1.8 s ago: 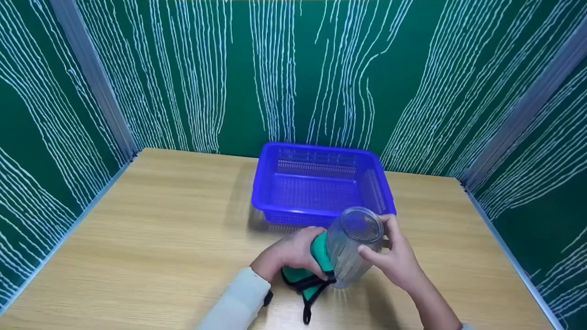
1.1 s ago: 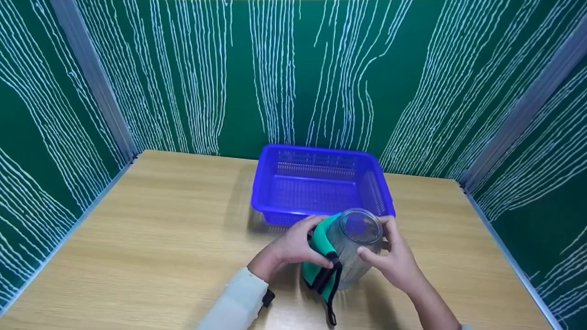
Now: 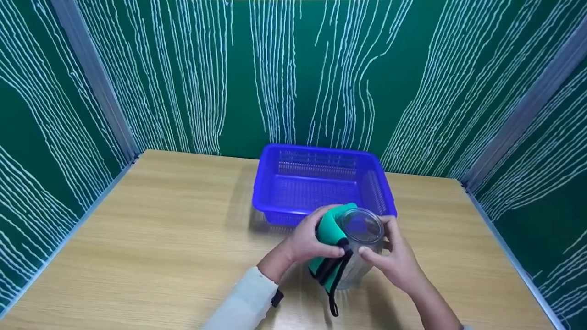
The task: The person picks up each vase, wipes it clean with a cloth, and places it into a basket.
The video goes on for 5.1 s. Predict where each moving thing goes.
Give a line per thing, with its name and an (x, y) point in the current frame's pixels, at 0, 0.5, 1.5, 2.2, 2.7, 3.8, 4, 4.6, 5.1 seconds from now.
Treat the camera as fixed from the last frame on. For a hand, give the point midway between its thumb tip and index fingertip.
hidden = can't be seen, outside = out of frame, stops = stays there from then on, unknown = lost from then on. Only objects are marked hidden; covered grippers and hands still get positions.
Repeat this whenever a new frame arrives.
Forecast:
green cloth with black trim: (330, 248) (325, 254) (317, 270) (315, 272) (315, 272) (321, 261) (326, 255) stops
left hand: (355, 226) (351, 235) (346, 253) (345, 258) (344, 259) (346, 242) (350, 236) (359, 229) (355, 234)

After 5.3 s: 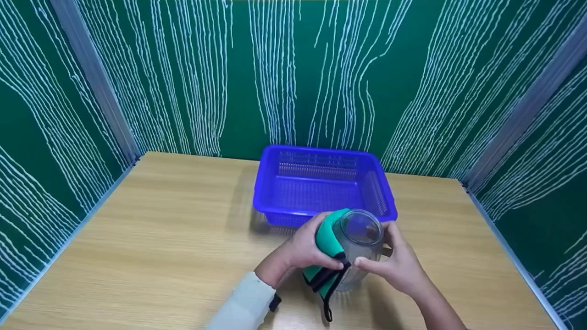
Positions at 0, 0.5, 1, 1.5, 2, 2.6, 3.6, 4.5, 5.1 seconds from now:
green cloth with black trim: (327, 255) (322, 262) (319, 266) (317, 269) (315, 274) (314, 274) (321, 254) (328, 247) (327, 248)
left hand: (354, 238) (350, 246) (348, 251) (346, 254) (343, 261) (342, 256) (343, 228) (352, 224) (353, 224)

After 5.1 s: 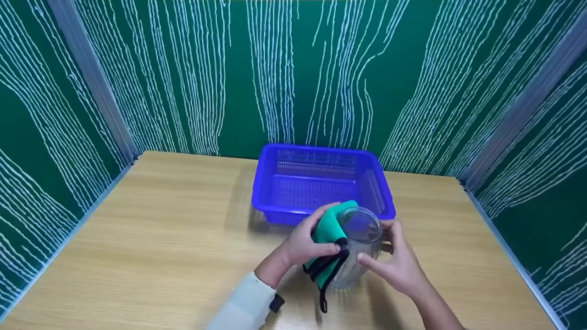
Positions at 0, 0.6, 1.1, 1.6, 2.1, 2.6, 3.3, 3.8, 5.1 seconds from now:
green cloth with black trim: (326, 246) (325, 247) (323, 250) (320, 259) (316, 268) (315, 271) (316, 266) (322, 257) (331, 246)
left hand: (352, 222) (350, 225) (347, 233) (346, 243) (343, 252) (342, 255) (343, 246) (346, 236) (358, 224)

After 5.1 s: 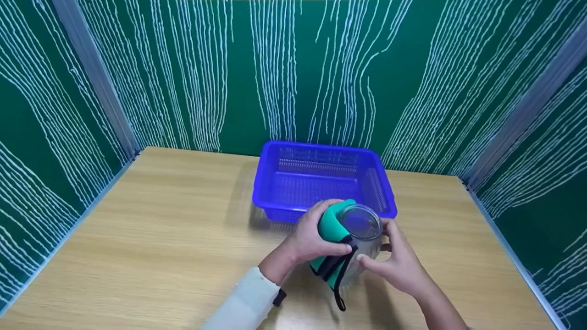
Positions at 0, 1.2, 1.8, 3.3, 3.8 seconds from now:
green cloth with black trim: (332, 244) (327, 248) (323, 252) (315, 268) (317, 259)
left hand: (359, 222) (354, 230) (351, 234) (345, 251) (344, 237)

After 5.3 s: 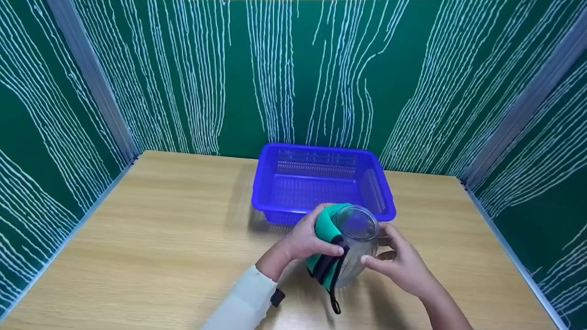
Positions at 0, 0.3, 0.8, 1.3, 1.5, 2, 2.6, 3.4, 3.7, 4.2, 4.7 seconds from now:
green cloth with black trim: (326, 248) (323, 250) (318, 257) (315, 265) (314, 268) (312, 270) (314, 261) (321, 252) stops
left hand: (352, 226) (350, 229) (345, 241) (343, 250) (341, 254) (340, 255) (343, 239) (349, 229) (352, 227) (353, 229) (351, 233)

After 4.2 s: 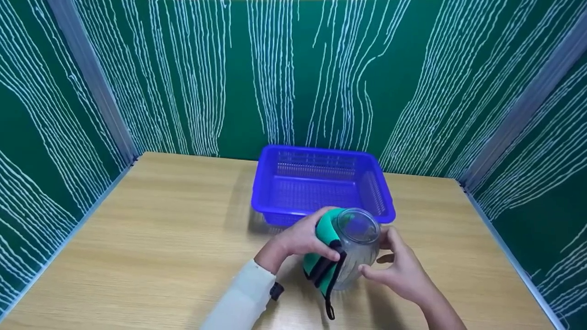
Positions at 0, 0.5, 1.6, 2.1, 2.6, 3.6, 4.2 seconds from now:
green cloth with black trim: (324, 252) (323, 255) (316, 268) (315, 272) (315, 273) (321, 252) (325, 245)
left hand: (353, 231) (351, 235) (346, 253) (344, 260) (343, 261) (349, 231) (356, 226)

